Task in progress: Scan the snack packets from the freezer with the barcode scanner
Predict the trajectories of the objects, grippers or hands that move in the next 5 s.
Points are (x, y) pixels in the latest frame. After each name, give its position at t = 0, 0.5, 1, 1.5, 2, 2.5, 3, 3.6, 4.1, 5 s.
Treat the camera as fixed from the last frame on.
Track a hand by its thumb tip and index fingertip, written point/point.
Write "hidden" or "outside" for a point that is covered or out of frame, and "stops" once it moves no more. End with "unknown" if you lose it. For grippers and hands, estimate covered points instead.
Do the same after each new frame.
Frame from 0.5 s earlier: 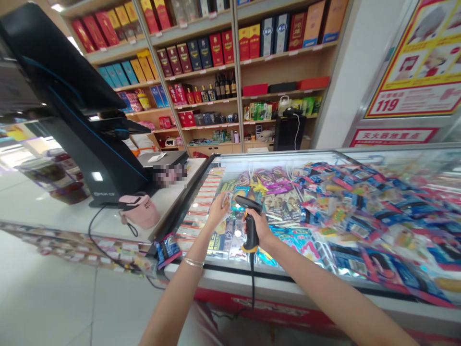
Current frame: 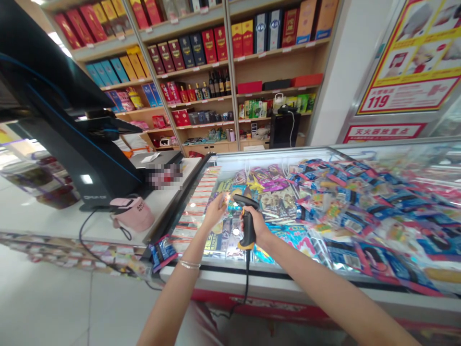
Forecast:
black and yellow barcode scanner: (248, 218) (248, 219) (249, 218) (266, 204) (388, 205) (423, 223) (422, 223) (331, 207) (238, 236) (240, 240)
small clear snack packet: (225, 200) (225, 200) (224, 200) (214, 195) (292, 178) (326, 203) (320, 204) hidden hidden hidden
left hand: (224, 206)/(228, 194) (224, 205)/(228, 193) (224, 206)/(227, 194) (220, 197)/(215, 193) (297, 183)/(298, 175) (323, 199)/(322, 190) (321, 200)/(320, 190) (252, 186)/(252, 181) (172, 225)/(172, 222) (179, 217)/(182, 228)
right hand: (245, 208)/(244, 214) (244, 207)/(243, 215) (245, 207)/(244, 215) (262, 195)/(260, 199) (385, 193)/(384, 198) (424, 212)/(417, 216) (419, 210)/(414, 214) (324, 196)/(322, 201) (231, 225)/(232, 231) (233, 227)/(233, 237)

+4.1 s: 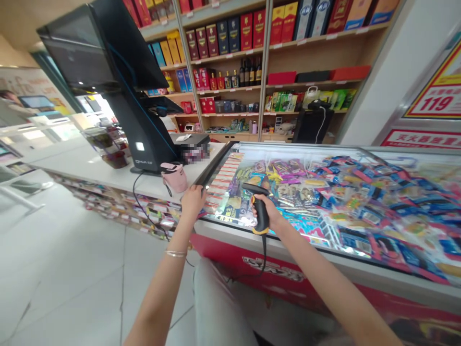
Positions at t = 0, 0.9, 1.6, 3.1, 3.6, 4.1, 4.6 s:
black and yellow barcode scanner: (260, 206) (261, 209) (297, 197) (299, 198) (301, 197) (412, 205) outside
blue and pink snack packet: hidden hidden (260, 172) (272, 176) (272, 176) (327, 172) (362, 190)
left hand: (204, 190)/(203, 189) (211, 185)/(211, 194) (263, 179)/(255, 169) (267, 181)/(272, 172) (267, 181)/(271, 172) (319, 179)/(324, 169) (360, 202)/(366, 186)
right hand: (255, 196)/(255, 201) (256, 198)/(256, 206) (293, 188)/(292, 193) (294, 189)/(293, 196) (297, 187)/(295, 193) (409, 191)/(404, 196) outside

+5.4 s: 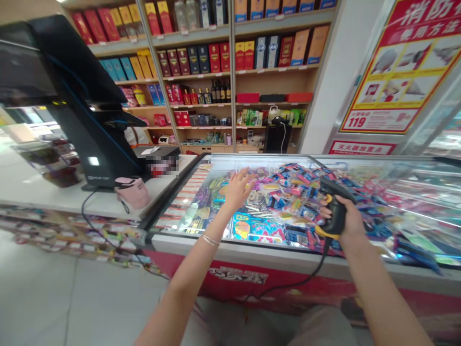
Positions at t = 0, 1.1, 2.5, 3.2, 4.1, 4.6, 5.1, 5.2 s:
black and yellow barcode scanner: (336, 206) (210, 221) (246, 200) stops
left hand: (254, 182)/(257, 177) (141, 217)/(147, 224) (228, 188)/(229, 181) (227, 189)/(230, 182) (227, 189)/(230, 183) (227, 189)/(230, 183) (228, 190)/(228, 181) (229, 191)/(226, 182)
right hand: (333, 198)/(330, 199) (206, 212)/(206, 218) (243, 191)/(242, 194) stops

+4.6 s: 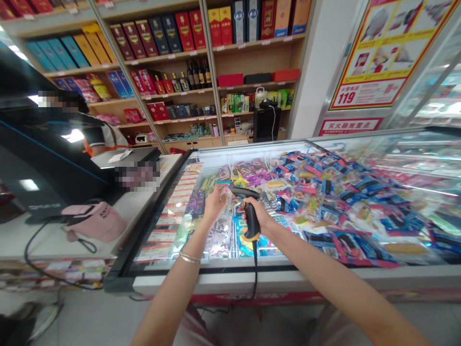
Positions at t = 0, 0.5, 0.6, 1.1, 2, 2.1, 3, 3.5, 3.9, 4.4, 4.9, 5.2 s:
black and yellow barcode scanner: (251, 210) (250, 210) (251, 209) (251, 209) (244, 214) (244, 216) (244, 219) (244, 220) (242, 220) (313, 212) (402, 203) (393, 215)
clear packet with yellow snack: (224, 191) (224, 191) (223, 196) (217, 196) (196, 187) (198, 188) (208, 190) (209, 190) (206, 190) (236, 176) (309, 173) (312, 185)
left hand: (224, 196)/(226, 186) (226, 195)/(223, 184) (227, 197)/(221, 186) (219, 201)/(215, 194) (193, 180)/(187, 177) (196, 182)/(188, 178) (211, 187)/(207, 181) (212, 187)/(208, 182) (211, 186)/(206, 181) (244, 171)/(237, 167) (315, 179)/(304, 160) (317, 188)/(311, 177)
right hand: (245, 200)/(243, 206) (244, 200)/(241, 206) (244, 199)/(242, 204) (244, 199)/(242, 203) (235, 207)/(237, 214) (234, 209)/(236, 216) (232, 215)/(238, 223) (233, 215)/(238, 225) (232, 212)/(234, 218) unknown

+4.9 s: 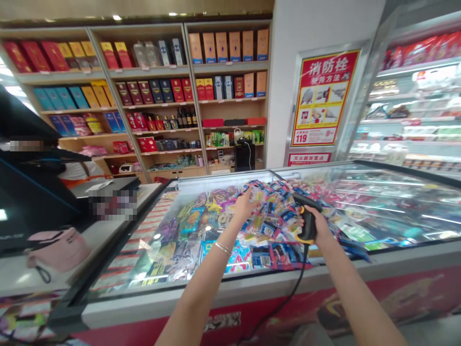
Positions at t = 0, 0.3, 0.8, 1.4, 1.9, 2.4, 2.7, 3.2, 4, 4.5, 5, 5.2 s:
black and yellow barcode scanner: (308, 216) (308, 226) (310, 224) (233, 204) (194, 222) (192, 224) (193, 224) (209, 224) (203, 233) stops
clear packet with yellow snack: (256, 197) (259, 207) hidden hidden hidden hidden hidden hidden hidden hidden hidden hidden
clear packet with yellow snack: hidden hidden hidden hidden hidden hidden hidden (180, 206) (173, 212) (177, 212) stops
left hand: (260, 201)/(253, 187) (261, 209)/(260, 200) (260, 204)/(259, 199) (184, 199)/(187, 198) (168, 205)/(171, 196) (171, 202)/(176, 199) (172, 203)/(174, 201) (175, 201)/(176, 201) (169, 202)/(175, 203) (173, 202)/(179, 204) stops
right hand: (302, 207)/(301, 210) (303, 216)/(301, 219) (305, 216)/(303, 216) (229, 196)/(226, 199) (190, 214)/(189, 218) (187, 216)/(187, 221) (188, 216)/(187, 221) (202, 217)/(200, 222) (195, 228)/(197, 236) (194, 232)/(198, 238) (194, 233)/(197, 239) (194, 230)/(195, 236)

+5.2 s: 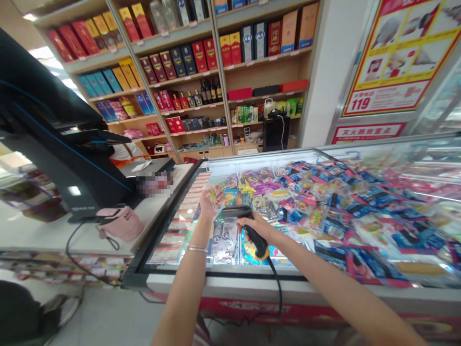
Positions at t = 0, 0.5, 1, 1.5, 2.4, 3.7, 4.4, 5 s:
black and yellow barcode scanner: (247, 227) (326, 204) (412, 228) (408, 230) (420, 231) (294, 237) (296, 239) (231, 240)
clear packet with yellow snack: (215, 196) (265, 179) (303, 198) hidden hidden hidden hidden hidden
blue snack packet with barcode: hidden hidden hidden hidden (302, 192) (275, 197) (276, 199) (186, 211)
left hand: (211, 186)/(217, 187) (272, 178)/(264, 174) (316, 197)/(305, 187) (291, 192)/(289, 194) (310, 196)/(307, 187) (267, 194)/(269, 195) (268, 196)/(272, 196) (188, 208)/(186, 204)
right hand: (238, 220)/(239, 225) (318, 191)/(315, 197) (406, 215)/(396, 217) (405, 215)/(395, 217) (409, 215)/(398, 216) (283, 233)/(283, 244) (285, 235)/(284, 245) (223, 233)/(224, 241)

